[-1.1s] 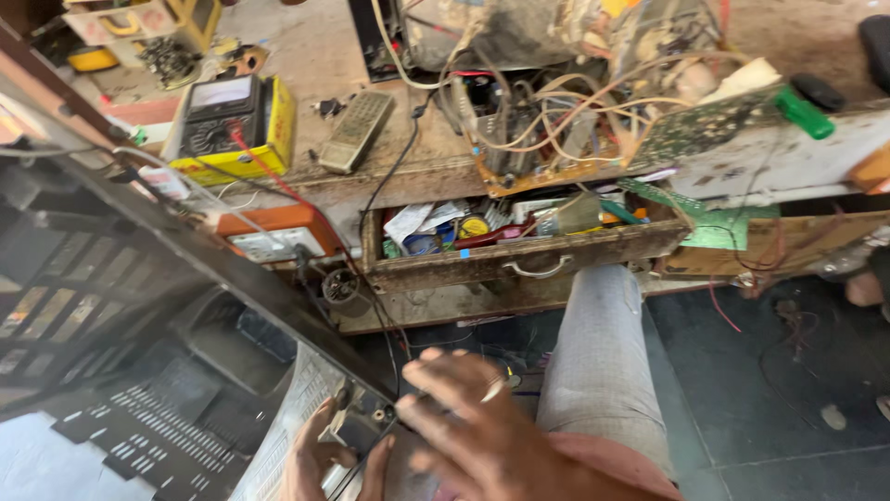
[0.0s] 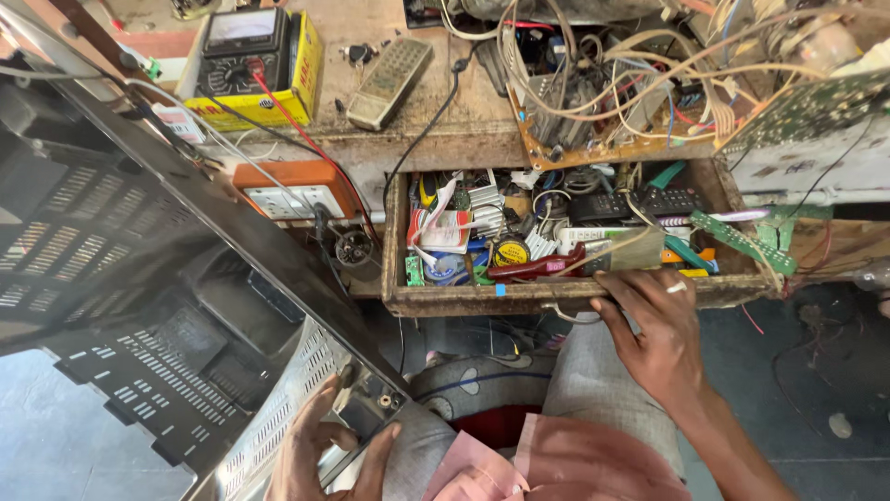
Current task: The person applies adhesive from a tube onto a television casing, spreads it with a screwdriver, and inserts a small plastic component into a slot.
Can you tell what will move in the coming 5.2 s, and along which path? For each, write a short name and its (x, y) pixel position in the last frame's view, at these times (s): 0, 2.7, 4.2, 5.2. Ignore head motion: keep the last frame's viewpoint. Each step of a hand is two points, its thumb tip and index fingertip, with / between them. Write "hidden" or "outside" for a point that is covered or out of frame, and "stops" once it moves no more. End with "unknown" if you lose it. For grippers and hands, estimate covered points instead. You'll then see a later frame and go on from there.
black plastic television casing: (174, 306) (233, 322) (174, 364) (183, 360)
wooden drawer full of tools: (570, 237) (549, 251) stops
yellow adhesive tube: hidden (646, 342) (549, 382) (514, 416)
small black tube cap: hidden hidden (485, 429) (449, 448)
left hand: (388, 427)/(325, 390) (381, 454)/(322, 425) (454, 494)/(411, 458) (429, 485)/(419, 470)
right hand: (594, 304)/(603, 277) (692, 345)/(685, 333) (562, 387)/(547, 366) (535, 420)/(517, 382)

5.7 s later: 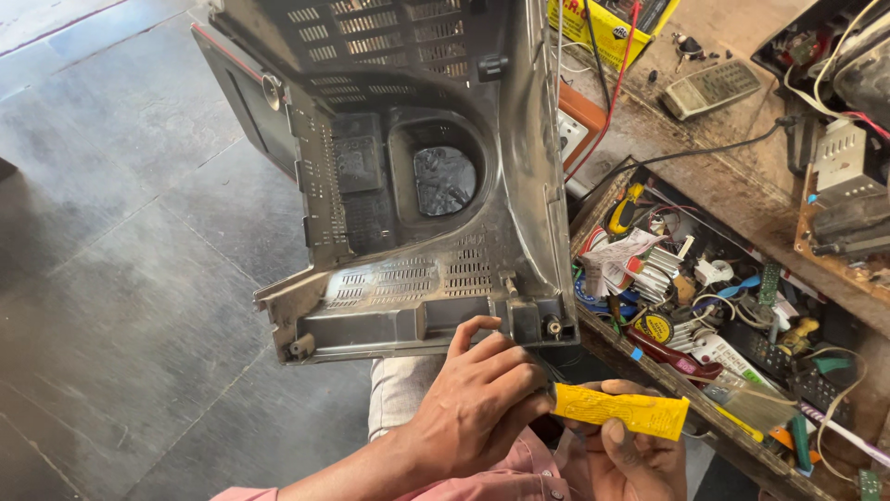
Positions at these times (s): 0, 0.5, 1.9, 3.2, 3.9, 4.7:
black plastic television casing: (410, 181) (410, 183) (413, 193) (416, 199) stops
yellow adhesive tube: (619, 411) (626, 414) (643, 395) (646, 388) (641, 392) (629, 389)
left hand: (546, 405)/(527, 396) (549, 396)/(536, 397) (569, 423)/(529, 413) stops
right hand: (612, 427)/(611, 388) (627, 428)/(625, 389) (618, 392)/(641, 366) (617, 381)/(638, 354) (612, 389)/(632, 361) (604, 384)/(619, 356)

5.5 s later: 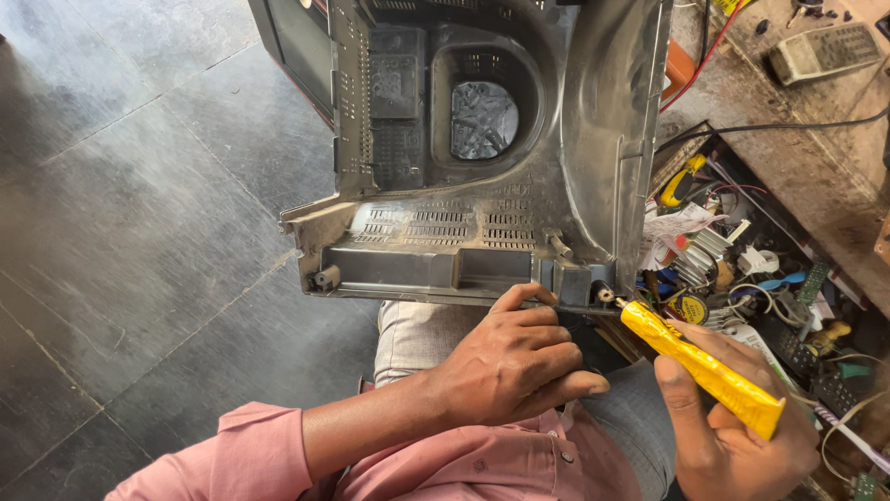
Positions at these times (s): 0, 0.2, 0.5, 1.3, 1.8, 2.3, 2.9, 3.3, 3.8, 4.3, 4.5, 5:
black plastic television casing: (469, 136) (469, 136) (469, 137) (470, 138) (469, 136) (473, 133) (479, 117) (483, 104) (493, 90) (497, 86) (503, 85) (505, 85)
yellow adhesive tube: (699, 367) (688, 369) (701, 370) (692, 360) (687, 350) (813, 403) (660, 394) (621, 382) (617, 375) stops
left hand: (601, 395)/(556, 379) (600, 395)/(551, 377) (600, 395)/(551, 378) (601, 395)/(553, 375) (601, 394)/(577, 366) (582, 370)/(589, 352) (577, 375)/(578, 344) (561, 378)/(572, 357) (558, 374)/(568, 358) (558, 369)/(566, 344) stops
right hand: (666, 363)/(690, 334) (658, 359)/(684, 333) (668, 360)/(693, 335) (661, 348)/(688, 331) (662, 342)/(689, 325) (777, 399)/(798, 388) (655, 407)/(665, 381) (612, 398)/(618, 367) (592, 388)/(593, 360) (596, 385)/(587, 354) stops

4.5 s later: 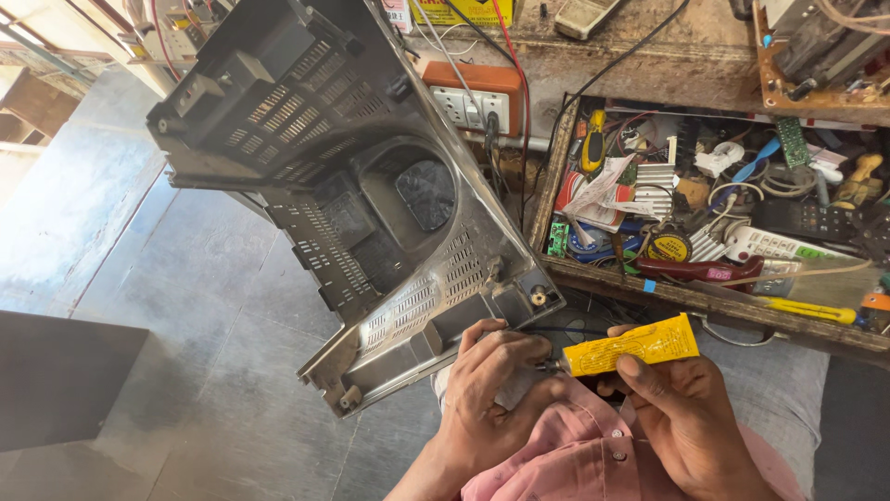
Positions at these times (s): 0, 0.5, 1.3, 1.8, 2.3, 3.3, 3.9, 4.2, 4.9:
black plastic television casing: (369, 202) (370, 200) (372, 201) (371, 200) (372, 200) (371, 201) (371, 198) (366, 198) (389, 196)
yellow adhesive tube: (630, 347) (630, 347) (619, 344) (616, 345) (618, 340) (624, 345) (612, 347) (611, 349) outside
small black tube cap: (547, 366) (546, 365) (547, 361) (538, 361) (538, 353) (539, 360) (519, 363) (520, 362) hidden
left hand: (556, 383)/(542, 354) (556, 382)/(542, 356) (548, 373)/(546, 357) (557, 379)/(543, 342) (530, 367)/(528, 334) (538, 371)/(532, 349) (534, 375)/(526, 350) (535, 379)/(523, 351) (489, 359)/(488, 343)
right hand: (633, 367)/(616, 338) (631, 368)/(616, 340) (622, 362)/(605, 345) (617, 364)/(600, 345) (623, 359)/(602, 341) (622, 369)/(611, 339) (600, 374)/(588, 347) (597, 376)/(587, 346) (885, 301)/outside

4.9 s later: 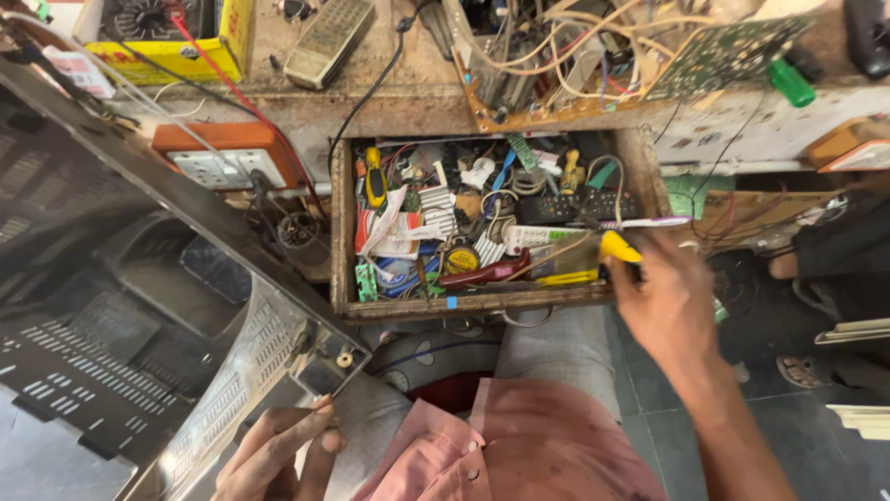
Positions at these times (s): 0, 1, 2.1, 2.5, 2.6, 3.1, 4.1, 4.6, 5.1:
black plastic television casing: (146, 292) (100, 305) (101, 312) (106, 318) (113, 316) (125, 314) (154, 316) (120, 333) (122, 335)
yellow adhesive tube: (620, 249) hidden (589, 281) stops
narrow brown circuit board: hidden (556, 245) (524, 259) stops
left hand: (335, 430)/(327, 415) (352, 428)/(336, 406) (366, 423)/(334, 392) (362, 417)/(333, 383) (363, 415)/(339, 385) (380, 398)/(367, 390) (256, 432)/(228, 418) unknown
right hand: (608, 258)/(617, 237) (545, 238)/(554, 208) (367, 439)/(347, 424) (354, 314)/(347, 303) (330, 172)/(321, 160) outside (274, 265)/(237, 222) (261, 277)/(236, 219) (248, 282)/(220, 221)

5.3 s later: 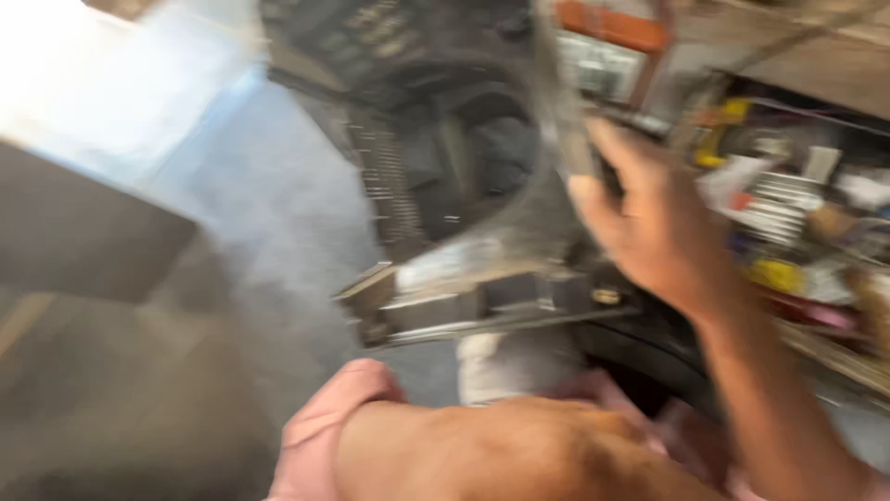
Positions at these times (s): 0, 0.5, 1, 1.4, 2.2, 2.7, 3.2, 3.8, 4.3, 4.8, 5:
left hand: outside outside/(665, 487) (576, 343)/(552, 254) (575, 333)/(535, 315) (581, 331)/(538, 328) stops
right hand: (574, 181)/(582, 123) (563, 182)/(581, 114) (568, 189)/(586, 124) (683, 259)/(689, 220) (645, 346)/(607, 309) (648, 339)/(605, 302) (668, 334)/(626, 299) (673, 330)/(622, 300) (688, 333)/(634, 298) (674, 328)/(623, 295) (668, 319)/(620, 289)

